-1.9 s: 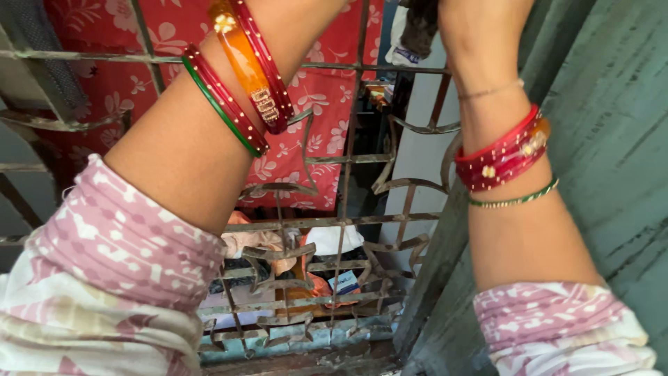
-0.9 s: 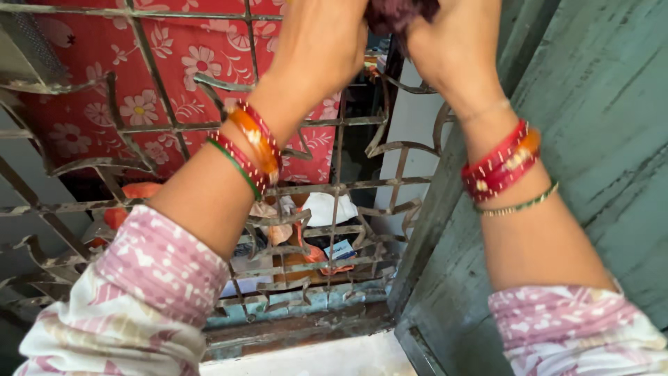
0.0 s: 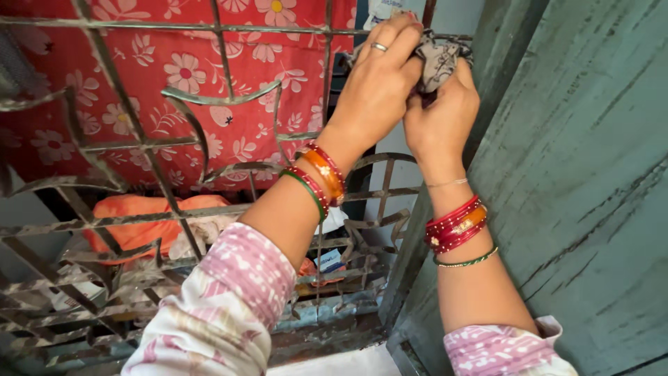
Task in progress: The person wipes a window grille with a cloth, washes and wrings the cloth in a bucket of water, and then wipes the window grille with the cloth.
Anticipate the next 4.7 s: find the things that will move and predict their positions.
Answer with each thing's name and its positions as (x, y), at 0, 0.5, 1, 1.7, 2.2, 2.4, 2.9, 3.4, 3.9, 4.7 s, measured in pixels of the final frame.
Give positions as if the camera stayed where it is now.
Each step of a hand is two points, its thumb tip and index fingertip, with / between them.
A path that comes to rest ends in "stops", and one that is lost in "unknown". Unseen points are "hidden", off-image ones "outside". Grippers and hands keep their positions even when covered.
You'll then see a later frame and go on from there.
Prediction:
grey and purple patterned cloth: (436, 61) (413, 105) (416, 105) (453, 67) (427, 69) (424, 54) (423, 94) (335, 87) (327, 108) (404, 87)
left hand: (413, 78)/(414, 62) (396, 126)/(383, 115) (400, 79)/(394, 76) (444, 66)/(464, 44) (446, 102)/(443, 91) (446, 83)/(442, 85) (402, 137)/(414, 117) (312, 107)/(324, 67) (313, 151)/(325, 120) (385, 97)/(393, 76)
right hand: (418, 83)/(424, 61) (403, 137)/(404, 118) (395, 146)/(404, 117) (373, 123)/(409, 75) (373, 167)/(406, 124) (382, 174)/(411, 131) (377, 168)/(436, 118) (347, 119)/(343, 77) (344, 147)/(334, 133) (406, 114)/(419, 101)

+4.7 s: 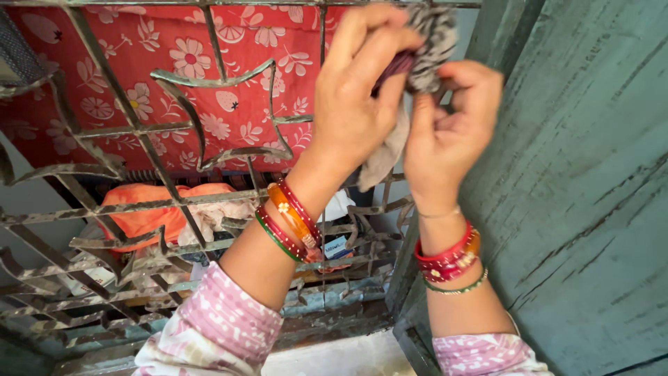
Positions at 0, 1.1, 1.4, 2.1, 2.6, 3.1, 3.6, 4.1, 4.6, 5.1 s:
grey and purple patterned cloth: (415, 59) (372, 99) (382, 77) (382, 109) (379, 93) (373, 91) (378, 94) (374, 110) (368, 108) (378, 117)
left hand: (395, 71)/(403, 45) (360, 109)/(357, 79) (373, 93)/(376, 80) (377, 140)/(383, 119) (363, 123)/(365, 92) (361, 85)/(362, 69) (369, 79)/(365, 66) (370, 77)/(370, 71) (351, 65)/(350, 56) (376, 128)/(376, 115)
right hand: (417, 90)/(432, 74) (361, 155)/(385, 104) (386, 107)/(381, 86) (390, 127)/(388, 125) (378, 114)/(373, 99) (367, 109)/(368, 83) (372, 109)/(380, 81) (377, 80)/(368, 70) (380, 85)/(375, 82) (385, 129)/(382, 127)

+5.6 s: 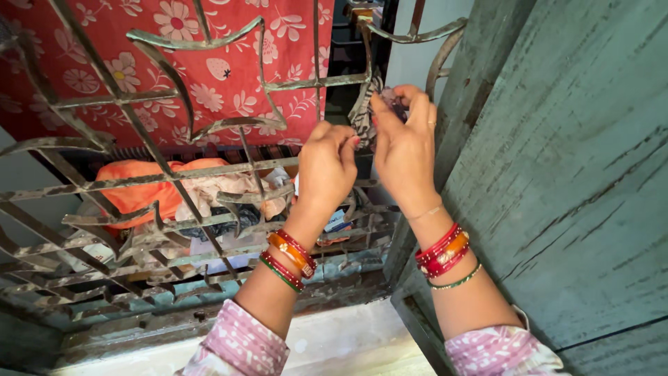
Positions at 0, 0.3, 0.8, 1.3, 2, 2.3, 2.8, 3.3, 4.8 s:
grey and purple patterned cloth: (369, 111) (362, 108) (364, 111) (360, 114) (450, 59) (423, 78) (421, 81) (432, 71) (443, 57)
left hand: (352, 139)/(352, 136) (355, 130)/(351, 123) (350, 152)/(345, 148) (350, 151)/(344, 147) (409, 118)/(424, 78) (406, 119)/(408, 105) (400, 112)/(397, 58) (428, 74)/(431, 59) (441, 75)/(448, 41)
right hand: (384, 124)/(374, 97) (376, 87)/(375, 77) (374, 102)/(374, 94) (376, 98)/(377, 97) (408, 134)/(436, 94) (393, 149)/(410, 104) (414, 134)/(412, 107) (385, 129)/(445, 89) (363, 132)/(418, 81)

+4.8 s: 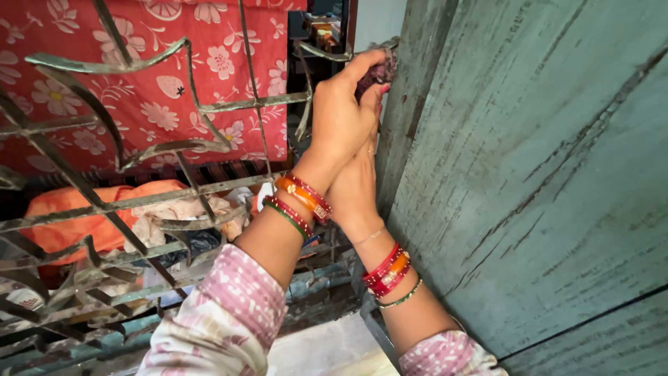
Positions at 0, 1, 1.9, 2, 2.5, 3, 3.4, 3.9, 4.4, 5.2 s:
grey and purple patterned cloth: (379, 71) (388, 69) (329, 114) (328, 119) (313, 87) (278, 130) (155, 216) outside outside outside
left hand: (380, 88)/(381, 55) (374, 86)/(380, 66) (332, 156)/(334, 141) (320, 158)/(325, 141) (313, 118)/(314, 94) (272, 164)/(270, 142) (156, 249)/(145, 226) outside outside outside
right hand: (309, 148)/(358, 96) (328, 150)/(385, 98) (304, 187)/(329, 149) (300, 190)/(319, 152) (270, 162)/(296, 109) (243, 204)/(285, 151) (150, 275)/(176, 211) outside outside outside

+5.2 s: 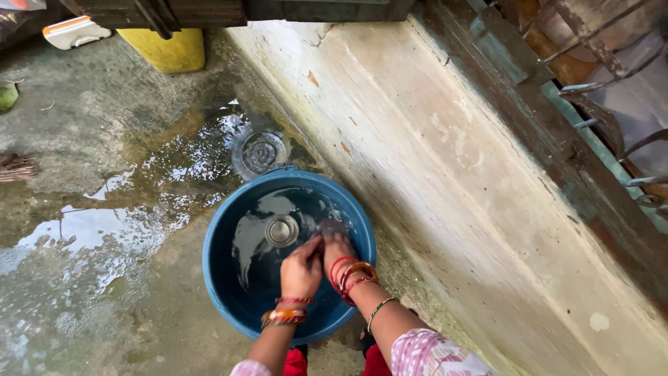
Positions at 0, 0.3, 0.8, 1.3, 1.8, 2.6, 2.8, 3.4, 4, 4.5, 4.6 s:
grey and purple patterned cloth: (328, 230) (304, 218) (300, 229) (312, 245) (288, 230) hidden hidden (272, 183) outside hidden hidden
left hand: (317, 256)/(320, 242) (296, 240)/(299, 216) (303, 236)/(295, 227) (307, 245)/(309, 240) (289, 210)/(281, 204) (247, 168)/(262, 193) (248, 167)/(261, 189) (267, 165)/(278, 152) outside unknown
right hand: (324, 251)/(323, 227) (306, 248)/(311, 238) (303, 233)/(311, 227) (317, 227)/(304, 235) (300, 218)/(285, 216) (264, 177)/(246, 181) (265, 171)/(247, 175) (296, 170)/(281, 168) outside unknown

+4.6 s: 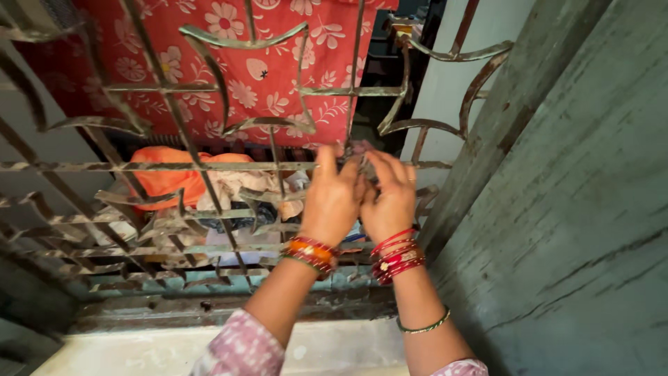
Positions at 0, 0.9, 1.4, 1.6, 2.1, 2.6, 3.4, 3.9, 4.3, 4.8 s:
grey and purple patterned cloth: (355, 159) (393, 127) (425, 125) (402, 127) (443, 146) (400, 135) (412, 131) (390, 137) (375, 154) (367, 170)
left hand: (361, 179)/(356, 156) (386, 152)/(389, 141) (413, 153)/(418, 137) (389, 152)/(395, 139) (427, 150)/(438, 121) (394, 153)/(398, 131) (395, 152)/(400, 131) (370, 159)/(382, 134) (360, 178)/(369, 164) (360, 201)/(368, 186)
right hand: (373, 184)/(370, 153) (404, 152)/(401, 122) (432, 149)/(427, 129) (412, 153)/(406, 128) (444, 153)/(443, 129) (410, 158)/(405, 130) (415, 153)/(411, 125) (395, 162)/(391, 134) (377, 171)/(381, 154) (376, 187)/(375, 173)

